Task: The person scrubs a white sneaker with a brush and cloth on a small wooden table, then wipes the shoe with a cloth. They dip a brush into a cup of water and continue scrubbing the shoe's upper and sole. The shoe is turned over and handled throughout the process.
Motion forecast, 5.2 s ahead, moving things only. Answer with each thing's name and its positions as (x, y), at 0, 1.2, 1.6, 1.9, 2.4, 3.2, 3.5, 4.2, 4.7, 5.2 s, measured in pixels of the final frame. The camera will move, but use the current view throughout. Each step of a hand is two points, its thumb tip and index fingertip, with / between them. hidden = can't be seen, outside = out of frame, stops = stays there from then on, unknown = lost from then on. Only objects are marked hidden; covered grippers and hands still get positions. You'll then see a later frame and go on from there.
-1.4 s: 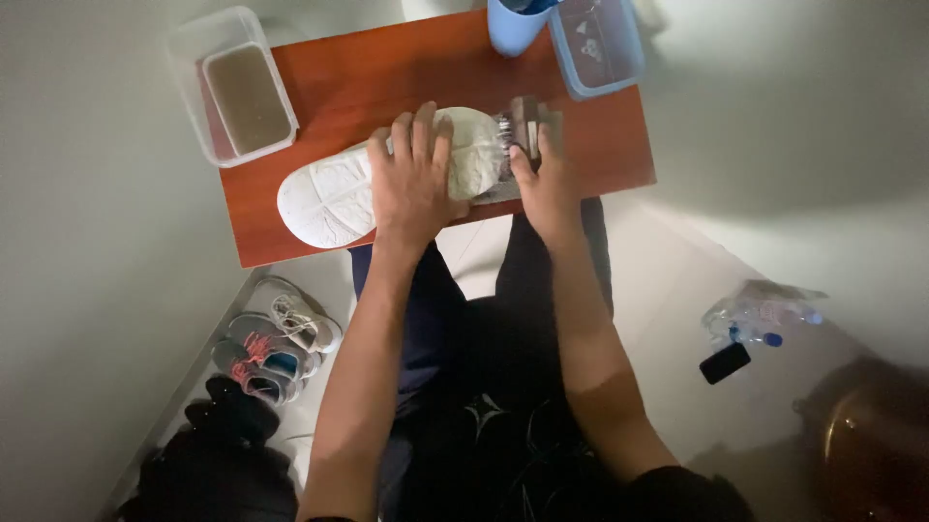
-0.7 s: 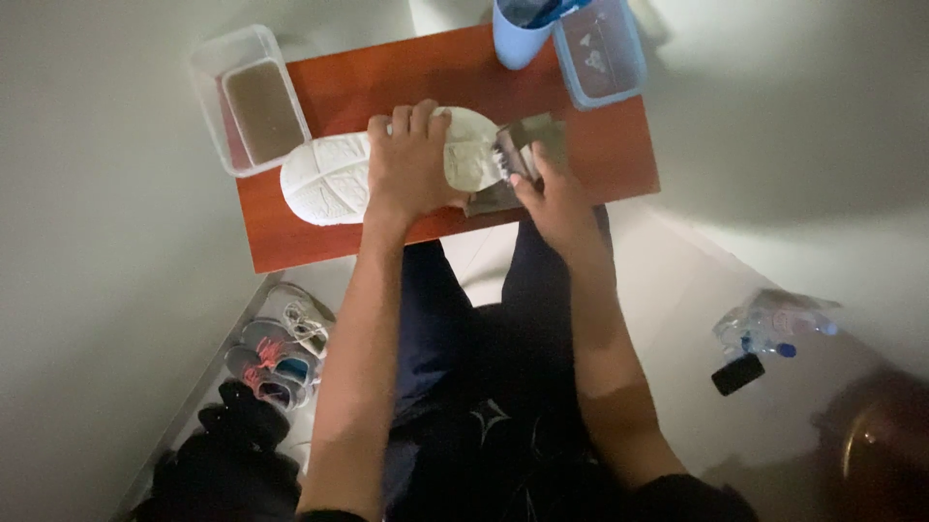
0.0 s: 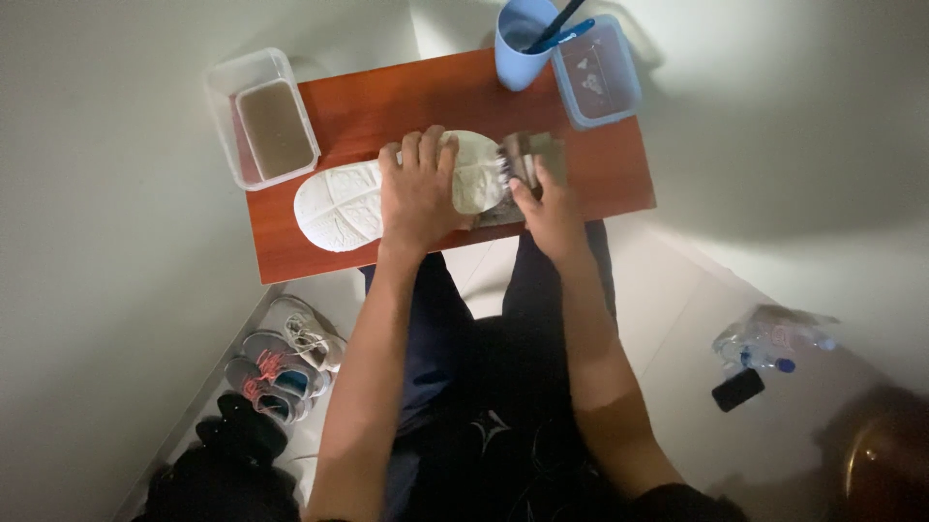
brown scrubbing brush: (517, 168) (525, 177) (522, 177) (525, 193) (525, 167) (520, 213) (519, 157) (515, 152) (503, 157) (510, 201)
left hand: (473, 224)/(451, 143) (478, 229)/(457, 159) stops
right hand: (516, 177)/(541, 159) (524, 178)/(536, 186) (517, 177)/(530, 177) (513, 195)/(521, 211) (520, 169)/(537, 162) (497, 231)/(527, 205) (510, 161)/(540, 147) (509, 152)/(538, 139) (496, 164)/(524, 138) (499, 216)/(527, 192)

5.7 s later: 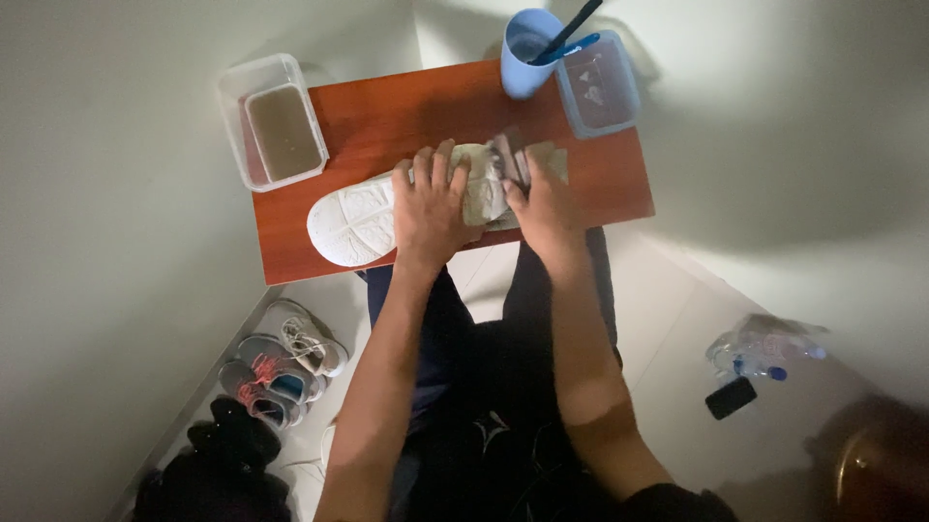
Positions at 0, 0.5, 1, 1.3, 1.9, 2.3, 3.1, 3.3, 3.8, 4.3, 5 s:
brown scrubbing brush: (508, 162) (491, 150) (508, 190) (491, 149) (489, 149) (507, 213) (513, 176) (507, 158) (516, 167) (522, 162) (511, 162)
right hand: (507, 181)/(528, 151) (497, 163)/(508, 131) (503, 206)/(525, 183) (492, 163)/(508, 131) (492, 162)/(507, 131) (484, 221)/(505, 203) (507, 190)/(524, 164) (505, 174)/(527, 146) (519, 173)/(534, 145) (522, 164)/(543, 153) (509, 171)/(533, 142)

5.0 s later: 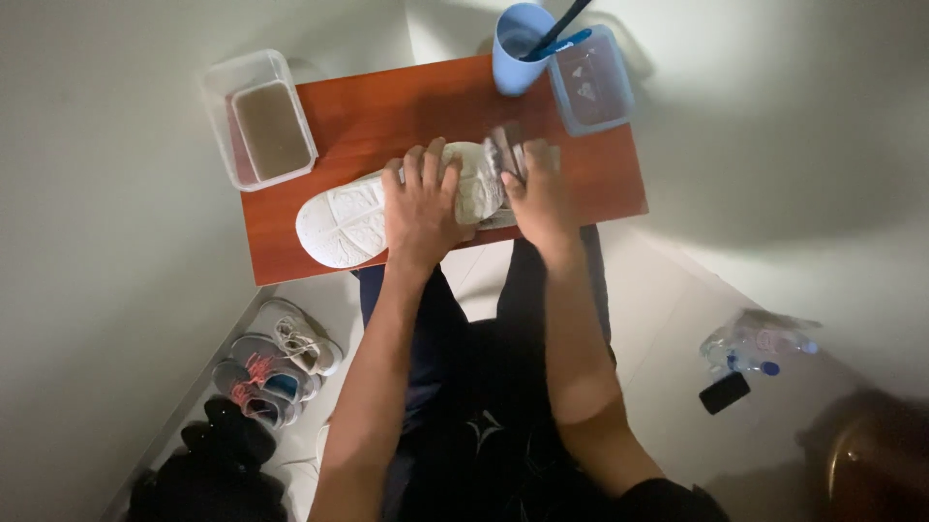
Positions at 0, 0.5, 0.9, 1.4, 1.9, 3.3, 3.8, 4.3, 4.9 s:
brown scrubbing brush: (504, 160) (492, 142) (506, 183) (489, 140) (504, 147) (496, 164) (502, 139) (504, 192) (511, 179)
right hand: (502, 169)/(526, 139) (490, 157)/(513, 131) (506, 188)/(527, 168) (484, 153)/(511, 129) (501, 160)/(528, 134) (489, 170)/(514, 141) (499, 146)/(525, 123) (496, 208)/(514, 194) (513, 173)/(521, 168)

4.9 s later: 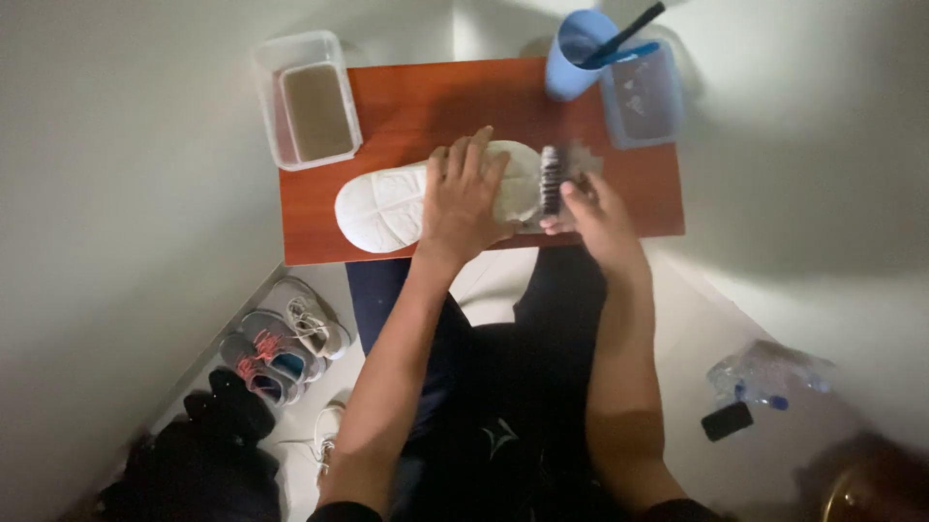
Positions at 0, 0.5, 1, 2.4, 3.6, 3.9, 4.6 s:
brown scrubbing brush: (555, 184) (535, 153) (446, 168) (321, 226) (310, 206) stops
beige cloth: (566, 188) (566, 188) (566, 188) (566, 188) (566, 188) (566, 188) (534, 137)
left hand: (520, 230)/(504, 159) (491, 194)/(490, 153) (425, 195)/(399, 127) (324, 242)/(296, 241) (522, 223)/(520, 154) (487, 205)/(501, 160) (474, 228)/(490, 169)
right hand: (559, 179)/(564, 175) (552, 141)/(532, 155) (439, 138)/(432, 171) (330, 185)/(319, 192) (578, 179)/(594, 164) (561, 183)/(605, 153) (548, 154)/(532, 111)

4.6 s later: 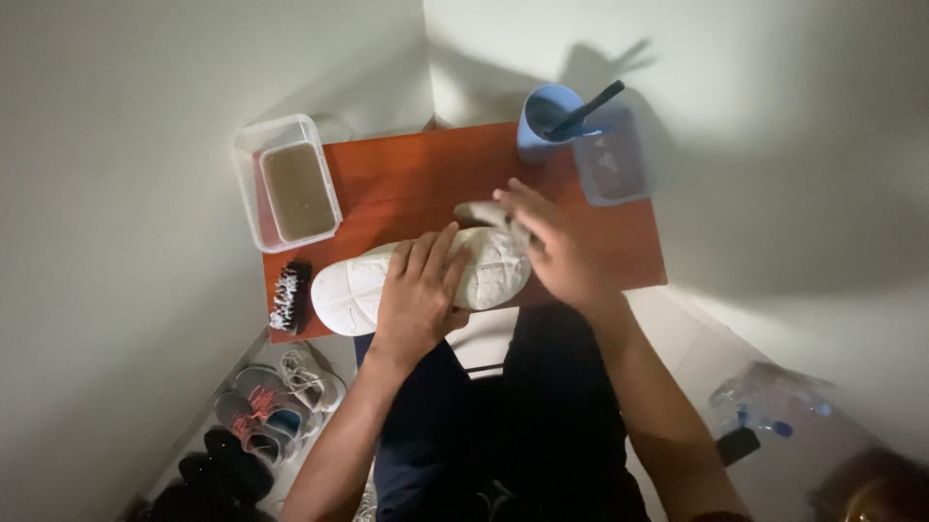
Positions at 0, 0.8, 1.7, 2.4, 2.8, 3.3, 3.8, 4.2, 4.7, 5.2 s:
white sneaker: (421, 281) (415, 264) (399, 244) (416, 258) (435, 259) (424, 260) (421, 253) stops
beige cloth: (505, 226) (515, 238) (560, 284) (562, 244) (563, 238) (561, 233) (520, 237) (533, 243) (531, 236) (547, 266)
left hand: (455, 304)/(467, 249) (462, 295)/(458, 233) (439, 265)/(414, 220) (456, 277)/(408, 254) (478, 265)/(456, 240) (465, 277)/(468, 233) (465, 273)/(467, 229) (467, 279)/(466, 230) (457, 276)/(466, 238) (452, 269)/(450, 231)
right hand: (521, 235)/(502, 198) (519, 283)/(507, 260) (544, 289)/(547, 251) (597, 241)/(621, 217) (521, 233)/(557, 200) (570, 244)/(582, 217) (527, 234)/(525, 215) (553, 238)/(541, 227) (533, 256)/(543, 241) (560, 275)/(558, 254)

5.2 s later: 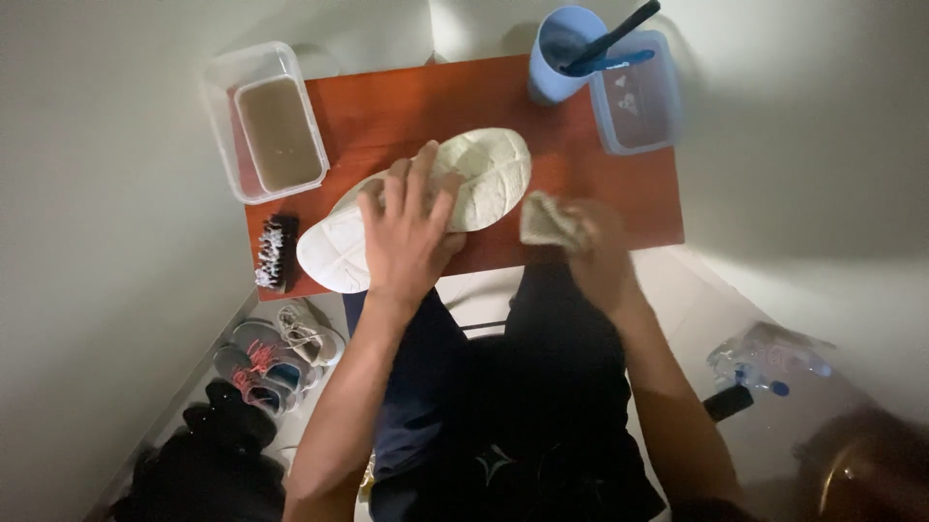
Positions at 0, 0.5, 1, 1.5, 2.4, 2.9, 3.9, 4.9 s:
white sneaker: (414, 209) (460, 191) (472, 183) (449, 181) (443, 206) (465, 194) (461, 222) (431, 250)
beige cloth: (553, 223) (579, 196) (602, 209) (609, 201) stops
left hand: (450, 225)/(448, 182) (482, 220)/(425, 193) (509, 228)/(414, 193) (489, 221)/(378, 181) (400, 200)/(382, 186) (475, 284)/(454, 246) (506, 273)/(498, 244) (438, 327)/(353, 260)
right hand: (567, 233)/(566, 210) (553, 219)/(595, 179) (537, 234)/(567, 189) (481, 279)/(519, 202) (493, 289)/(517, 215) (507, 275)/(525, 220) (493, 292)/(516, 263) (487, 264)/(469, 200)

